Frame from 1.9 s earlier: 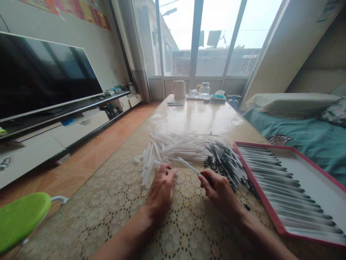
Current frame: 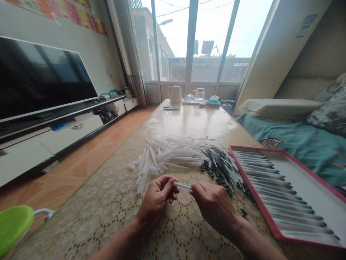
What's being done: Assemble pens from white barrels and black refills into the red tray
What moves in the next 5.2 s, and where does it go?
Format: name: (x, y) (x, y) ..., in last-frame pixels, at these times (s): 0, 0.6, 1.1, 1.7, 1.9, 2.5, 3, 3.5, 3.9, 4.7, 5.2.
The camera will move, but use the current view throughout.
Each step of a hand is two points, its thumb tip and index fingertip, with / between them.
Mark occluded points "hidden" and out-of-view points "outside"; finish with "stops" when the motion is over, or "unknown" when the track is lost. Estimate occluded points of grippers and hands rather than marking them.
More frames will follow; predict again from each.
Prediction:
white pen barrel: (184, 186) (186, 186) (220, 176) (253, 166) hidden hidden hidden hidden hidden hidden hidden
white pen barrel: hidden hidden hidden hidden hidden hidden (174, 181) (171, 181) (156, 176) (156, 174) (169, 178)
black pen refill: hidden hidden hidden hidden hidden hidden hidden (222, 159) (191, 170) (192, 177) (184, 179)
left hand: (176, 179)/(177, 183) (177, 180)/(178, 177) (177, 178)/(176, 173) (177, 178)/(178, 176) (178, 179)/(178, 179) (181, 183)/(182, 181) (177, 179)/(183, 182) (173, 177)/(176, 180) (159, 173)/(162, 174) (159, 171)/(161, 173) (171, 176)/(175, 177)

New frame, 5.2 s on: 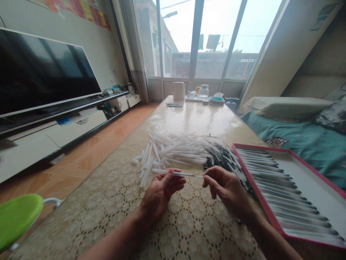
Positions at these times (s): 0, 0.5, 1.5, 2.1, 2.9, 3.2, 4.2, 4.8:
white pen barrel: (172, 173) (170, 171) (177, 176) (177, 177) (177, 177) (178, 177) (178, 178) (191, 169)
left hand: (174, 171)/(178, 172) (171, 172)/(172, 170) (179, 175)/(179, 174) (181, 176)/(181, 176) (181, 176)/(182, 176) (182, 177)/(182, 176) (184, 179)/(184, 178) (158, 172)/(164, 161)
right hand: (205, 176)/(204, 180) (227, 197)/(230, 197) (197, 182)/(198, 181) (199, 177)/(198, 188) (199, 179)/(199, 190) (199, 179)/(201, 194) (198, 178)/(197, 191) (200, 179)/(198, 185)

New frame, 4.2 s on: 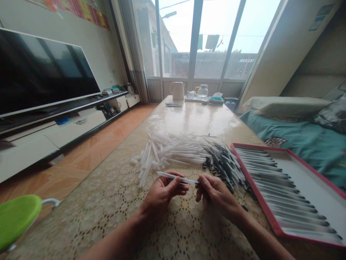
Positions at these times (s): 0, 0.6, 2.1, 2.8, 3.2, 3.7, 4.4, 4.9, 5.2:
white pen barrel: (177, 178) (190, 169) (187, 183) (194, 186) (244, 151) (266, 176) hidden hidden hidden
white pen barrel: hidden hidden hidden hidden hidden hidden hidden (181, 174) (174, 175)
left hand: (183, 179)/(183, 178) (157, 172)/(163, 161) (181, 178)/(180, 180) (185, 182)/(183, 176) (182, 178)/(179, 170) (183, 178)/(180, 171) (184, 181)/(184, 181) (183, 180)/(184, 172) (177, 175)/(182, 176)
right hand: (197, 178)/(196, 191) (199, 179)/(197, 185) (196, 188)/(200, 194) (200, 188)/(203, 199) (251, 157)/(243, 153) (275, 179)/(270, 177) (204, 163)/(201, 161) (200, 178)/(198, 178) (212, 165)/(211, 167)

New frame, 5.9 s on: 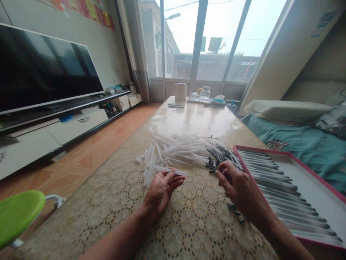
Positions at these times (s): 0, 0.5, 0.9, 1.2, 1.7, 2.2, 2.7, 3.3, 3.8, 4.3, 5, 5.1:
white pen barrel: (170, 171) (174, 172) (184, 182) (175, 172) (178, 175) (180, 177) (181, 178) (182, 179) stops
black pen refill: (214, 161) (193, 180) hidden hidden hidden hidden hidden hidden hidden hidden hidden hidden
left hand: (174, 171)/(173, 171) (179, 171)/(177, 173) (188, 183)/(189, 183) (176, 172)/(177, 171) (182, 175)/(182, 175) (185, 177)/(186, 177) (186, 178)/(187, 178) (188, 179)/(188, 179) (188, 179)/(188, 179) stops
right hand: (217, 173)/(219, 177) (205, 186)/(206, 190) (210, 177)/(206, 185) (226, 176)/(226, 177) (220, 177)/(220, 178) (201, 185)/(203, 185) (201, 183)/(202, 185) (203, 183)/(203, 190) (203, 182)/(204, 196) (203, 183)/(203, 196) (203, 183)/(206, 200) (204, 182)/(206, 200)

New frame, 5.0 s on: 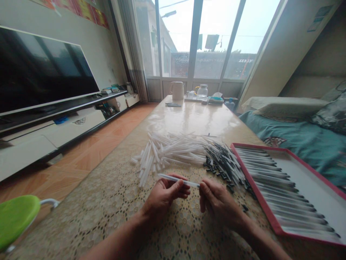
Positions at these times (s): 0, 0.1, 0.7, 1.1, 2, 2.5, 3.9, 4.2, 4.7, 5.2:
white pen barrel: (179, 181) (179, 180) (191, 172) (196, 172) (191, 180) (189, 185) (272, 181) hidden hidden hidden
white pen barrel: hidden hidden hidden hidden hidden hidden hidden hidden (188, 161) (183, 172)
translucent pen cap: hidden hidden hidden (159, 172) (173, 175) (178, 181) hidden hidden hidden hidden
left hand: (184, 181)/(186, 181) (184, 181)/(186, 181) (154, 170)/(160, 160) (156, 176)/(161, 172) (175, 172)/(174, 175) (181, 178)/(179, 182) (182, 176)/(179, 171) (182, 176)/(180, 172) (182, 177)/(181, 176) (185, 183)/(189, 173)
right hand: (199, 183)/(202, 200) (200, 182)/(203, 200) (202, 184)/(198, 185) (204, 181)/(203, 183) (207, 191)/(205, 190) (199, 192)/(201, 196) (280, 179)/(277, 180) (275, 180)/(272, 176) (197, 162)/(197, 155) (198, 174)/(198, 171)

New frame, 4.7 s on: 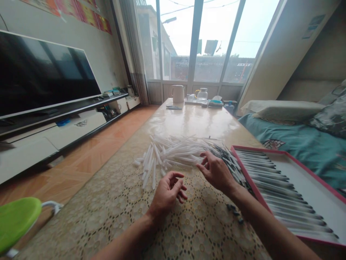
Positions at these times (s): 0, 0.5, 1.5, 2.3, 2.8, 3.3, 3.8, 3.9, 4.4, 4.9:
white pen barrel: (190, 163) (186, 174) (173, 176) (165, 172) (176, 176) (172, 175) (176, 177) (176, 177) (179, 178) (179, 178)
black pen refill: hidden hidden (218, 162) (193, 176) (183, 176) hidden hidden hidden hidden hidden
small black end plug: hidden hidden hidden hidden hidden hidden (205, 177) (201, 179) stops
left hand: (185, 179)/(184, 178) (188, 184)/(191, 174) (176, 175)/(176, 174) (169, 171)/(169, 171) (178, 176)/(178, 175) (174, 177)/(175, 174) (180, 177)/(179, 176) (180, 177)/(180, 176) (183, 179)/(183, 178) (184, 178)/(184, 178)
right hand: (199, 165)/(199, 157) (201, 176)/(200, 173) (220, 171)/(220, 173) (209, 181)/(209, 185) (214, 175)/(208, 178) (223, 177)/(220, 179) (207, 178)/(204, 176) (202, 181)/(201, 180) (200, 185)/(199, 182) (200, 185)/(199, 183)

